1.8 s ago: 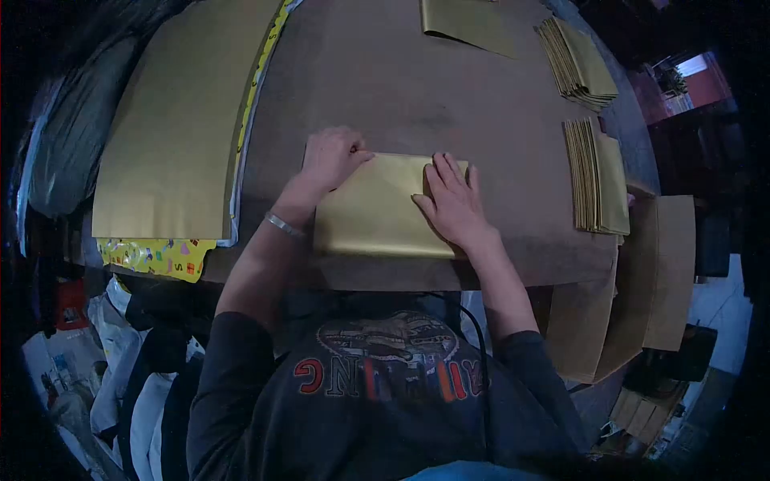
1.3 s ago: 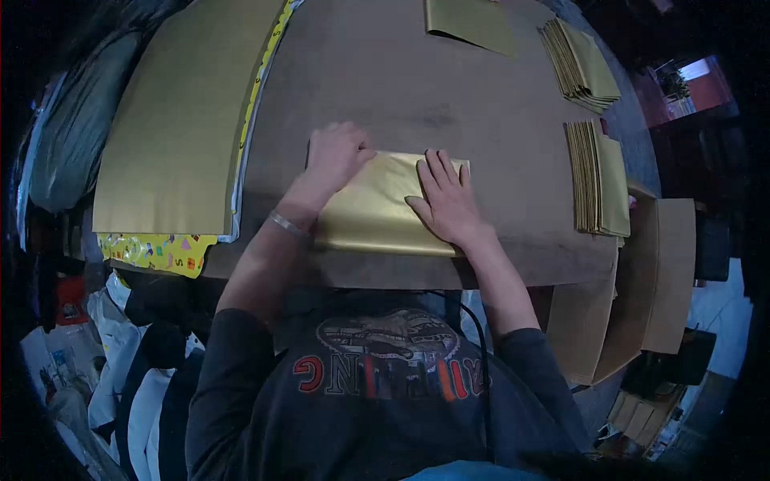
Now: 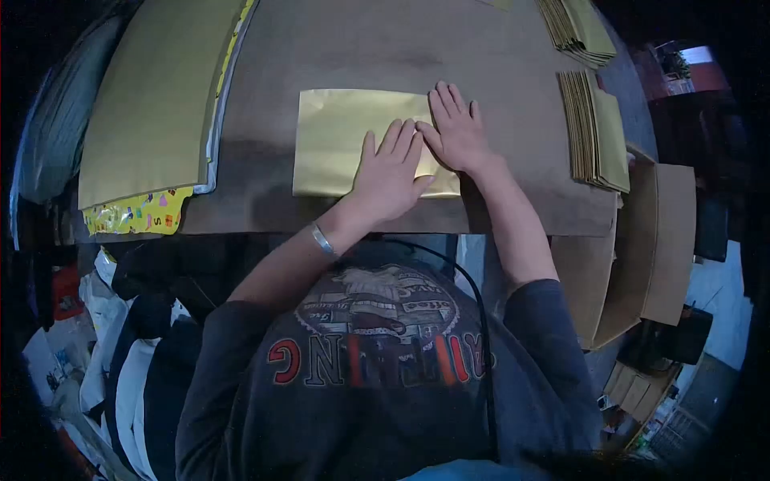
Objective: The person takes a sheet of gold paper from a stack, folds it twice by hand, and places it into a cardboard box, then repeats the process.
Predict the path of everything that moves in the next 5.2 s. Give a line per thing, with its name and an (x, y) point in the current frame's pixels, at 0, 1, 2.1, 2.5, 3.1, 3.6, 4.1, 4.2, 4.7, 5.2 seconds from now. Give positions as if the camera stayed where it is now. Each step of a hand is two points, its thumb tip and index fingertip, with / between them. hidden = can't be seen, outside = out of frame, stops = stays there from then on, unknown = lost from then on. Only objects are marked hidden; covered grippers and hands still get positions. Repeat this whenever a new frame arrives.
gold paper sheet: (375, 142) (389, 139) (391, 145) (403, 140) (404, 141) (400, 143) (402, 144) (401, 143) (399, 145) (394, 137)
left hand: (425, 177)/(414, 134) (346, 180)/(333, 135) (442, 184)/(444, 150) (447, 177)/(450, 144) (443, 183)/(449, 150) (454, 190)/(455, 149) (457, 196)/(460, 152) (455, 196)/(459, 150) (456, 189)/(448, 148) (456, 231)/(464, 184)
right hand: (421, 125)/(438, 91) (371, 172)/(391, 128) (461, 200)/(473, 178) (466, 204)/(466, 186) (470, 201)/(474, 177) (474, 209)/(478, 190) (476, 207)/(477, 194) (476, 207)/(477, 194) (491, 168)/(487, 153) (430, 127)/(432, 98)

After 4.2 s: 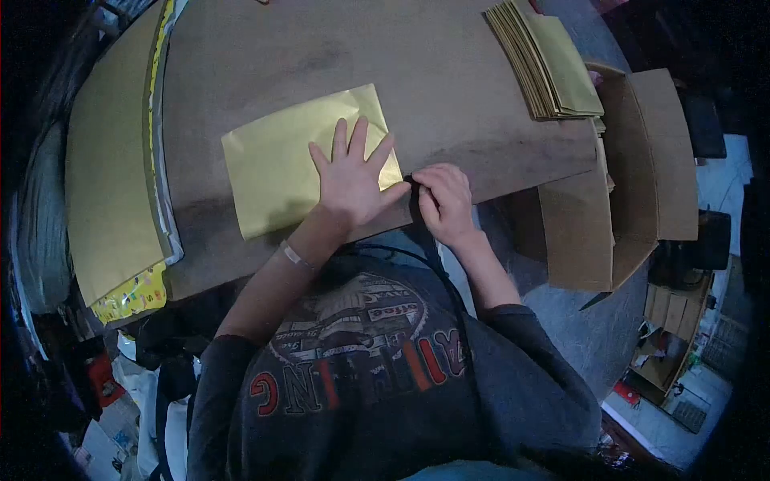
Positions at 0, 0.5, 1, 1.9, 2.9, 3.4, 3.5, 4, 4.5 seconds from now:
gold paper sheet: (313, 159) (310, 161) (304, 158) (297, 166) (567, 58) (561, 55) (562, 55) (551, 62) (551, 62)
gold paper sheet: (111, 147) (111, 147) (111, 147) (111, 147) (111, 147) (111, 147) (111, 147) (119, 173) (119, 183)
left hand: (399, 184)/(388, 136) (397, 179)/(376, 138) (409, 222)/(403, 170) (270, 245)/(237, 206) (264, 241)/(230, 209) (265, 239)/(233, 210) (259, 245)/(234, 220) (159, 251)/(138, 243) (140, 244)/(138, 241)
right hand: (424, 190)/(419, 176) (421, 145)/(412, 130) (343, 126)/(341, 94) (366, 207)/(335, 178) (561, 72)/(564, 70) (544, 71)/(554, 77) (546, 69)/(556, 82) (360, 54)/(365, 32) (167, 213)/(148, 212)

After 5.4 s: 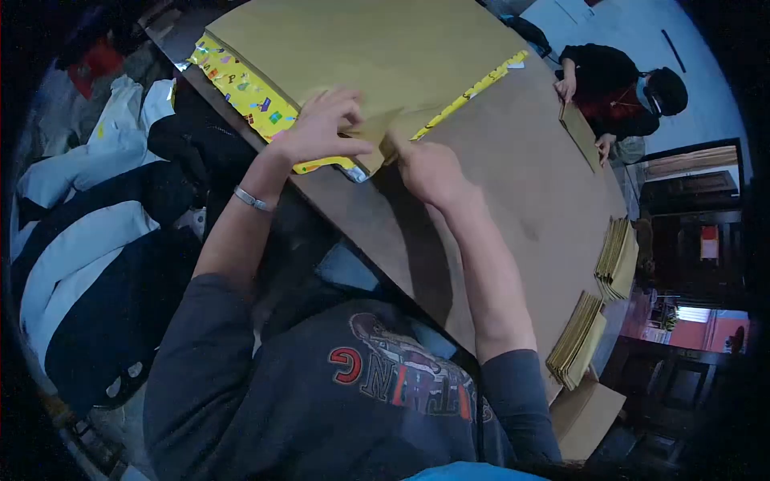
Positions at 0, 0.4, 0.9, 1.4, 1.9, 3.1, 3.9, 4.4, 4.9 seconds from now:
gold paper sheet: (359, 58) (358, 58) (359, 56) (366, 44) (390, 62) (384, 160) (539, 133) (565, 217) (473, 254)
left hand: (365, 149)/(356, 113) (366, 153)/(356, 118) (367, 120)/(364, 96) (367, 112)/(370, 97) (407, 181)/(424, 174) (309, 56)/(290, 57) outside (565, 45)/(566, 50) (488, 136)/(483, 139)
right hand: (407, 161)/(392, 137) (407, 160)/(388, 123) (405, 160)/(391, 136) (423, 165)/(412, 128) (504, 149)/(497, 152) (516, 185)/(509, 189) (673, 342)/(668, 313) (690, 352)/(675, 346) (593, 277)/(584, 289)

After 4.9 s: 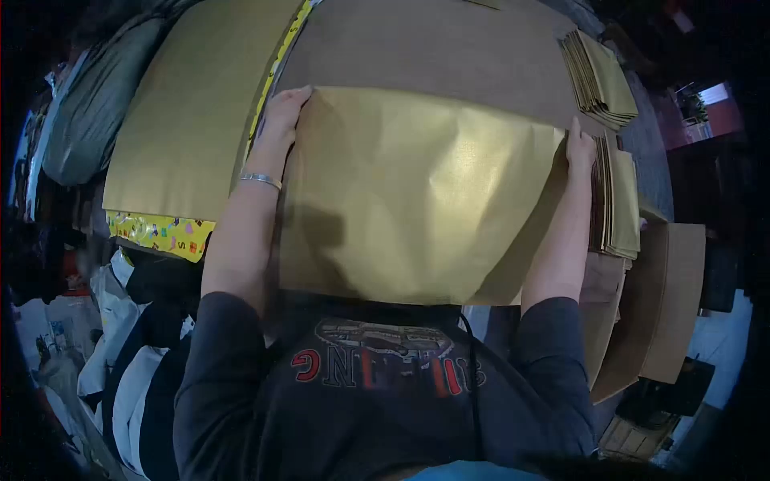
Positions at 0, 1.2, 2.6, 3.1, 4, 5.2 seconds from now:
gold paper sheet: (419, 186) (418, 187) (434, 196) (423, 198) (427, 193) (426, 174)
left hand: (311, 86)/(313, 92) (317, 106)/(306, 113) (312, 110)/(303, 111) (309, 110)/(298, 109) unknown
right hand: (571, 117)/(575, 135) (549, 158)/(553, 167) (555, 172)/(560, 175) stops

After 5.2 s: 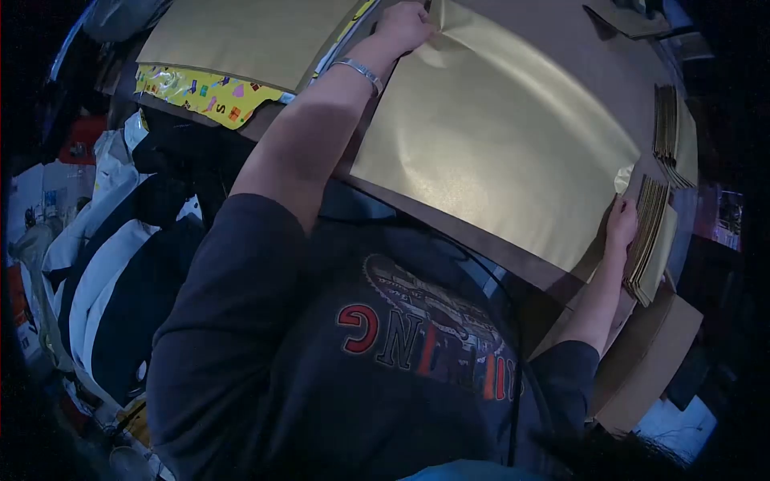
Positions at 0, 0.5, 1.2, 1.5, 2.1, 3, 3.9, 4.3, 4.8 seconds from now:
gold paper sheet: (499, 138) (499, 138) (501, 141) (499, 147) (505, 157) (502, 147) (499, 133) (517, 138) (529, 151)
right hand: (619, 195)/(623, 200) (619, 195)/(621, 200) (619, 195)/(623, 199) (619, 195)/(621, 200) (619, 194)/(620, 199) (619, 192)/(625, 193) (620, 197)/(625, 194) (620, 198)/(623, 195) (541, 95)/(556, 80)

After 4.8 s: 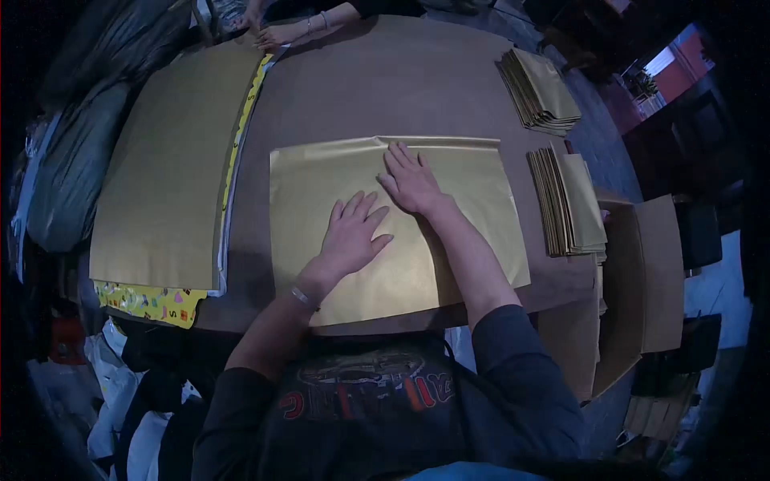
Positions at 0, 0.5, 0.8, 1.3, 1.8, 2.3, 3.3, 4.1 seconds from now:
gold paper sheet: (399, 228) (389, 225) (388, 221) (395, 224) (384, 226) (392, 224) (337, 277) (379, 258)
left hand: (387, 238)/(382, 208) (399, 223)/(395, 193) (343, 166)/(329, 140) (292, 163)/(282, 143) (291, 166)/(280, 146) (294, 147)/(279, 148) (237, 277)/(257, 241) (276, 298)/(275, 292)
right hand: (385, 176)/(392, 151) (438, 151)/(451, 133) (415, 155)/(421, 135) (299, 173)/(304, 151) (447, 142)/(464, 129) (333, 210)/(341, 176) (410, 312)/(409, 296) (471, 310)/(471, 303)

